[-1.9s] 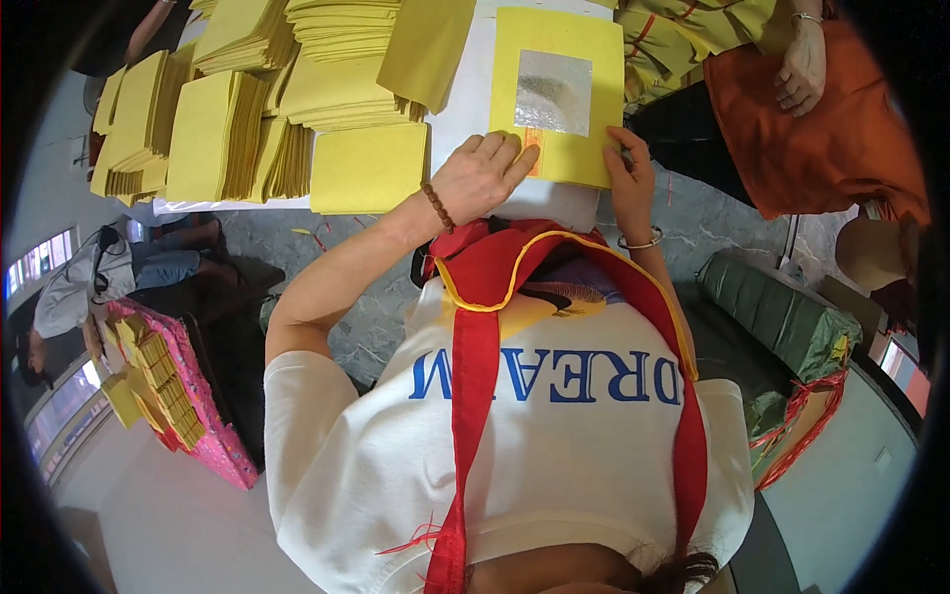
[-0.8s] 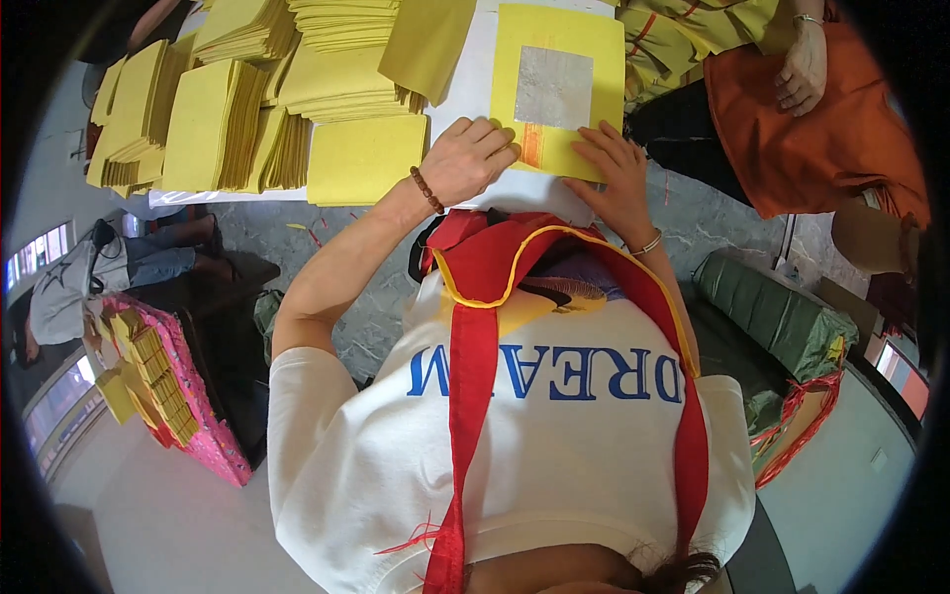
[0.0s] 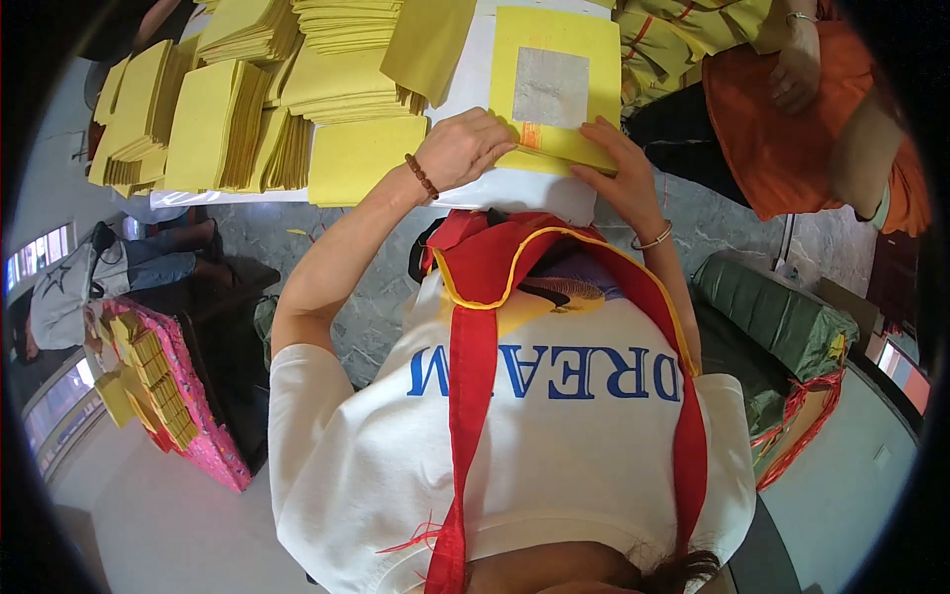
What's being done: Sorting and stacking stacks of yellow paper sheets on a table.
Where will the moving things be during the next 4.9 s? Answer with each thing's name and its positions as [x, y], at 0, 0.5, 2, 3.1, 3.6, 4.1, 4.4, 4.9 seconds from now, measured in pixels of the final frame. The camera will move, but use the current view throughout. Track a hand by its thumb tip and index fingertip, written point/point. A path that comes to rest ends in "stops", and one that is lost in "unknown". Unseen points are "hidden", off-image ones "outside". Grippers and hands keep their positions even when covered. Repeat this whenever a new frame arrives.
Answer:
bunch of yellow foil-patch paper sheets: [554, 89] [554, 86] [553, 84] [553, 114] [559, 106] [551, 123] [555, 123] [590, 135]
left hand: [508, 151]/[505, 141] [507, 142]/[502, 140] [506, 142]/[517, 114] [493, 146]/[499, 135] [499, 128]/[491, 99] [509, 147]/[507, 117] [511, 151]/[510, 139] [567, 195]/[584, 175]
right hand: [578, 169]/[583, 131] [580, 159]/[589, 124] [591, 147]/[596, 127] [597, 170]/[593, 155] [602, 138]/[632, 107] [591, 168]/[605, 122] [611, 159]/[645, 125] [646, 164]/[633, 147]

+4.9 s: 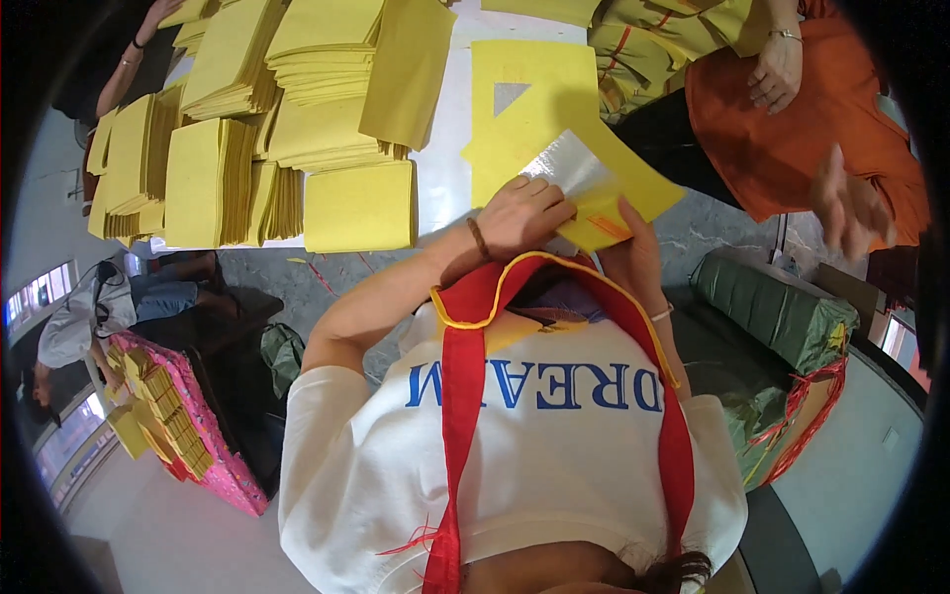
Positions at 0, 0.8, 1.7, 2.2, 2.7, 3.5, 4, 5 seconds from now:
bunch of yellow foil-patch paper sheets: [572, 168] [574, 137] [581, 107] [563, 97] [390, 4] [404, 3] [473, 26] [236, 46]
curled single yellow foil-patch sheet: hidden hidden hidden hidden hidden [476, 100] [474, 115] [431, 103]
left hand: [552, 230]/[567, 210] [489, 124]/[495, 102] [503, 148]/[523, 102] [486, 98]/[519, 65] [313, 33]/[303, 2] [326, 12]/outside [327, 21]/outside [137, 127]/[143, 86]
right hand: [627, 196]/[614, 177] [624, 185]/[626, 163] [627, 154]/[620, 140] [648, 158]/[635, 145] [598, 195]/[605, 179] [593, 193]/[599, 178] [540, 138]/[557, 106] [393, 100]/[415, 53]

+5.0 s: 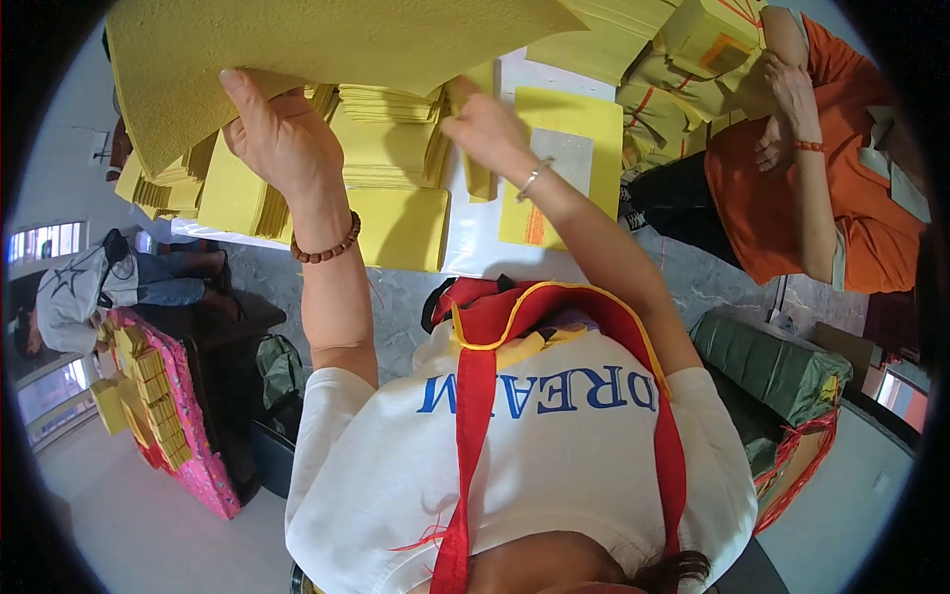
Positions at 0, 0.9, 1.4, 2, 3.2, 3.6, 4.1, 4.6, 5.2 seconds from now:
bunch of yellow foil-patch paper sheets: [327, 45] [375, 48] [621, 134] [574, 220] [567, 181] [568, 179] [568, 179] [583, 180] [571, 182]
curled single yellow foil-patch sheet: [475, 137] [509, 117] stops
left hand: [220, 87]/[231, 52] [279, 67]/[299, 36] [553, 117]/[553, 88] [525, 244]/[544, 234] [510, 185]/[498, 160] [510, 184]/[496, 151] [512, 187]/[508, 165] [571, 219]/[580, 184] [560, 235]/[576, 203]
right hand: [439, 129]/[462, 90] [493, 107]/[487, 86] [663, 140]/[721, 101] [602, 245]/[603, 235] [593, 211]/[600, 189] [594, 210]/[600, 188] [594, 207]/[600, 185] [595, 208]/[602, 186] [561, 258]/[579, 215]

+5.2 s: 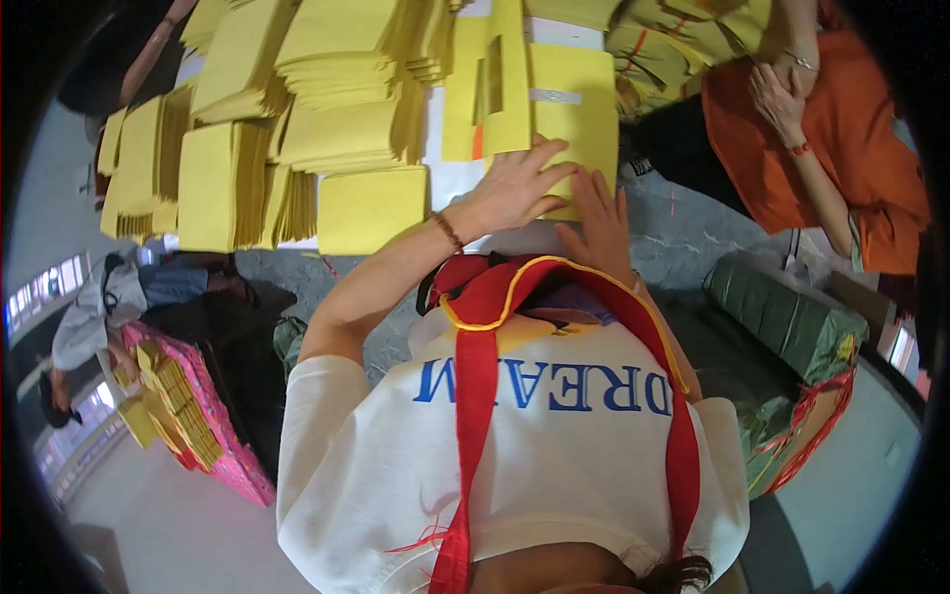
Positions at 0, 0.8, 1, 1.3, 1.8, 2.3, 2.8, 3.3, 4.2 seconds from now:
bunch of yellow foil-patch paper sheets: [558, 151] [478, 223] [365, 232] [369, 216] [378, 212] [360, 212] stops
curled single yellow foil-patch sheet: [488, 83] [488, 83] [488, 83] [488, 83] [488, 83] [480, 70] [457, 12] outside [479, 29]
left hand: [557, 201]/[571, 165] [445, 242]/[469, 207] [363, 257]/[372, 223] [368, 238]/[380, 209] [399, 241]/[389, 214] [484, 177]/[487, 154] [466, 114]/[476, 105] [477, 22]/outside [474, 140]/[474, 123]
right hand: [559, 225]/[576, 177] [614, 195]/[616, 174] [613, 191]/[614, 172] [612, 189]/[612, 171] [597, 122]/[600, 98] [502, 70]/[495, 39] [436, 29]/outside [543, 105]/[544, 68] [624, 158]/[611, 141]

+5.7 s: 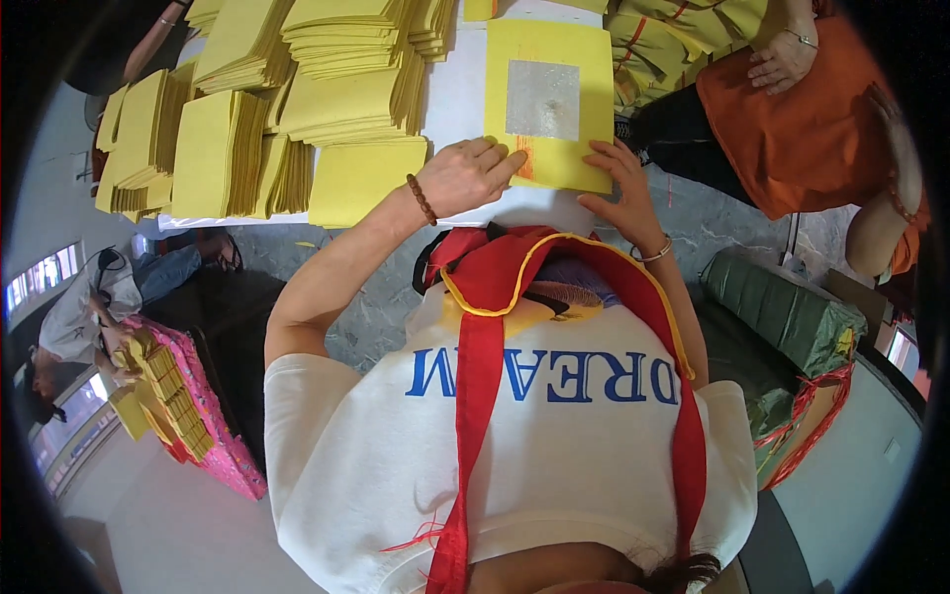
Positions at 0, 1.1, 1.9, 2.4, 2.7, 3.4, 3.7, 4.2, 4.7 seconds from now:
left hand: [500, 180]/[517, 154] [497, 148]/[497, 150] [499, 150]/[498, 154] [500, 151]/[501, 152] [482, 138]/[507, 110] [498, 131]/[494, 125] [498, 116]/[488, 93] [501, 113]/[481, 73] [566, 135]/[567, 97]
right hand: [579, 199]/[588, 160] [595, 182]/[595, 149] [594, 174]/[594, 148] [592, 175]/[594, 148] [598, 160]/[594, 146] [590, 155]/[592, 134] [597, 141]/[610, 111] stops

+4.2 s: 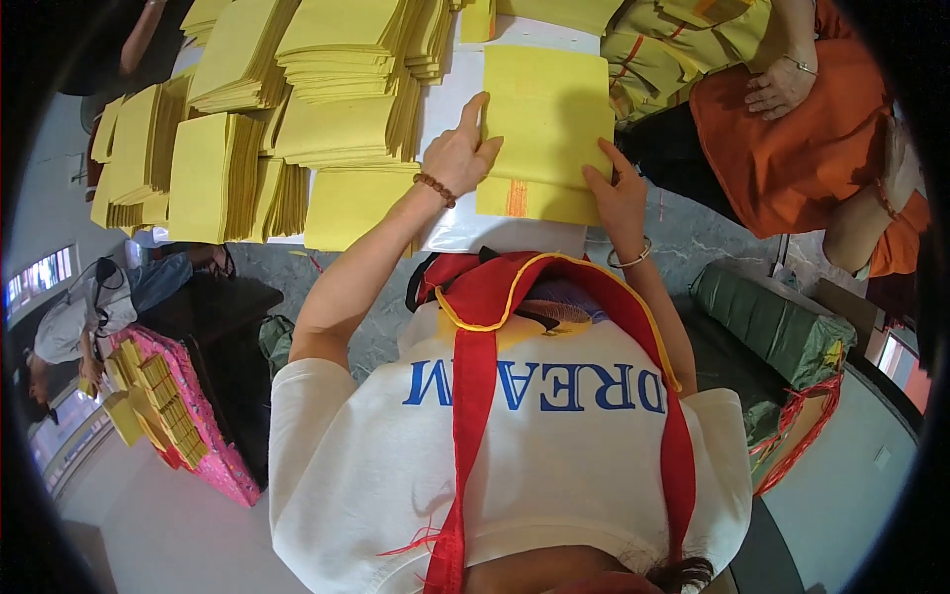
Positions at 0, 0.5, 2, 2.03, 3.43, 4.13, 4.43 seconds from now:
bunch of yellow foil-patch paper sheets: [546, 143] [548, 146] [382, 232] [371, 231] [351, 209] stops
left hand: [495, 140]/[477, 97] [559, 163]/[561, 124] [389, 259]/[411, 224] [377, 257]/[395, 223] [491, 208]/[498, 188] [493, 183]/[490, 176] [489, 184]/[490, 181]
right hand: [587, 169]/[600, 142] [586, 169]/[599, 142] [583, 200]/[593, 165] [583, 200]/[593, 166] [566, 223]/[572, 174] [576, 205]/[583, 164] [576, 211]/[587, 159]

